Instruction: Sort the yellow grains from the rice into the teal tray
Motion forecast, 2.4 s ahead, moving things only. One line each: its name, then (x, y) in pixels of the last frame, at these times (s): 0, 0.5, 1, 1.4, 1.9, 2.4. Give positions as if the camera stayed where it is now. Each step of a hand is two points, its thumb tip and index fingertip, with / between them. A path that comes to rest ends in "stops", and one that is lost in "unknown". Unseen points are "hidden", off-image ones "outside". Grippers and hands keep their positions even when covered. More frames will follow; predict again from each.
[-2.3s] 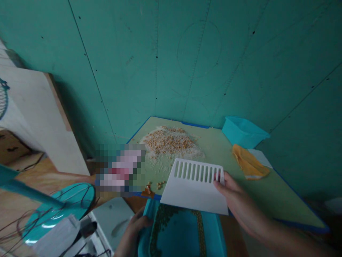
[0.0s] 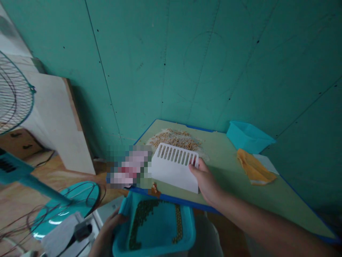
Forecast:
white slotted plastic scraper: (175, 167) (170, 172) (171, 172) (171, 172) (197, 149) (186, 190)
teal tray with sorted grains: (155, 225) (156, 225) (156, 224) (156, 224) (157, 226) (164, 228)
left hand: (131, 215)/(132, 203) (133, 215)/(133, 201) (133, 214)/(133, 201) (132, 214)/(132, 201) (133, 216)/(133, 203) (138, 216)/(140, 203)
right hand: (189, 164)/(189, 160) (186, 170)/(185, 163) (187, 169)/(186, 162) (187, 170)/(185, 163) (212, 156)/(211, 150) (206, 198)/(205, 201)

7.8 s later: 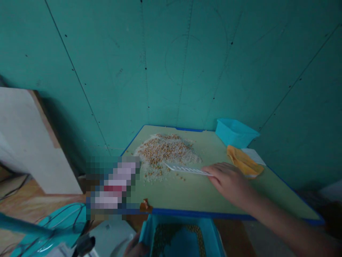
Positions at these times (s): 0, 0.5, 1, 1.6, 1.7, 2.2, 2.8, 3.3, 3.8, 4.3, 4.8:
white slotted plastic scraper: (190, 170) (191, 183) (203, 181) (203, 188) (203, 192) (207, 182) (211, 193) (213, 210) (214, 220) (204, 185) (193, 172)
teal tray with sorted grains: hidden hidden (182, 246) (189, 250) (189, 251) (189, 248) (189, 245) (195, 250) (192, 250) (189, 250) (183, 250)
right hand: (210, 176)/(203, 174) (215, 188)/(205, 188) (228, 187)/(219, 185) (228, 194)/(219, 193) (230, 197)/(221, 196) (229, 185)/(222, 185) (239, 198)/(229, 197) (247, 216)/(236, 218) (250, 224)/(239, 231) (228, 193)/(221, 191) (209, 176)/(205, 176)

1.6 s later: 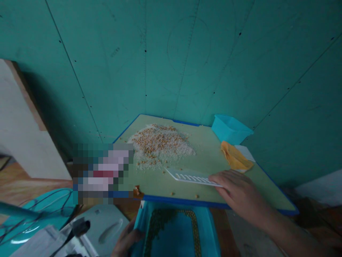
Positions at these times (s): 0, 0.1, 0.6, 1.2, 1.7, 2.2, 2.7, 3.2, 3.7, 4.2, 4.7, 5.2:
white slotted plastic scraper: (194, 178) (194, 182) (199, 174) (202, 183) (203, 199) (203, 208) (196, 175) (186, 162) (188, 169) (187, 173) (184, 181) (182, 194)
teal tray with sorted grains: (175, 234) (176, 235) (176, 233) (176, 230) (181, 235) (178, 235) (176, 235) (170, 235) (170, 236) (169, 236) (166, 235) (164, 234)
right hand: (218, 185)/(210, 183) (220, 188)/(211, 186) (220, 177)/(213, 177) (228, 189)/(218, 188) (234, 205)/(224, 207) (237, 212)/(225, 218) (219, 183)/(212, 182) (201, 168)/(198, 167) (205, 173)/(201, 173) (207, 177)/(201, 177) (207, 185)/(200, 185) (211, 196)/(203, 199)

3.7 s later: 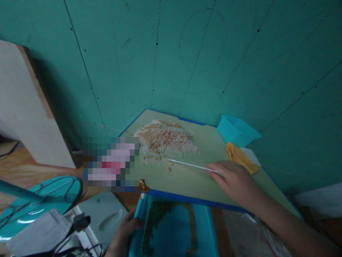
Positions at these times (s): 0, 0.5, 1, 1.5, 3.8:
white slotted plastic scraper: (193, 166) (192, 170) (189, 178) (187, 190) (161, 150)
left hand: (143, 221)/(140, 211) (144, 222)/(143, 212) (143, 219)/(140, 209) (140, 218)/(142, 201) unknown
right hand: (212, 172)/(207, 171) (213, 176)/(207, 176) (213, 184)/(206, 183) (218, 195)/(210, 198) (180, 150)/(175, 149)

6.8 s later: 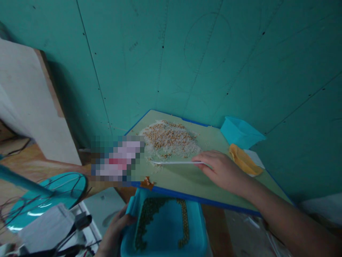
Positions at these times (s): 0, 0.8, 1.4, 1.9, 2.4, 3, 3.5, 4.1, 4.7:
white slotted plastic scraper: (177, 163) (180, 175) (181, 182) (182, 186) (182, 188) (184, 185) (184, 180) (184, 186) (184, 190)
right hand: (199, 165)/(192, 164) (204, 176)/(196, 176) (207, 182)/(197, 183) (209, 187)/(199, 188) (212, 189)/(201, 192) (210, 187)/(201, 188) (208, 183)/(201, 184) (208, 189)/(200, 190) (211, 192)/(203, 193)

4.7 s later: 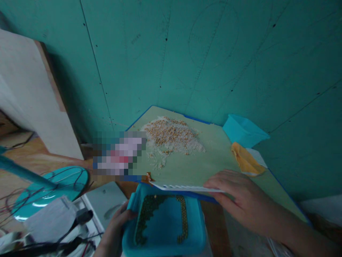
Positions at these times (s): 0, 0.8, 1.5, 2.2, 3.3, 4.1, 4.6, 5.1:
white slotted plastic scraper: (186, 188) (192, 174) (191, 173) (198, 186) (204, 189) (213, 156) (210, 159) (209, 173)
teal tray with sorted grains: (163, 221) (163, 222) (163, 223) (164, 222) (165, 222) (165, 221) (167, 222) (169, 224)
right hand: (214, 191)/(205, 191) (214, 178)/(207, 178) (215, 177)/(206, 176) (229, 189)/(216, 189) (226, 188)/(216, 188) (228, 161)/(223, 158) (226, 164)/(222, 163) (230, 181)/(222, 178)

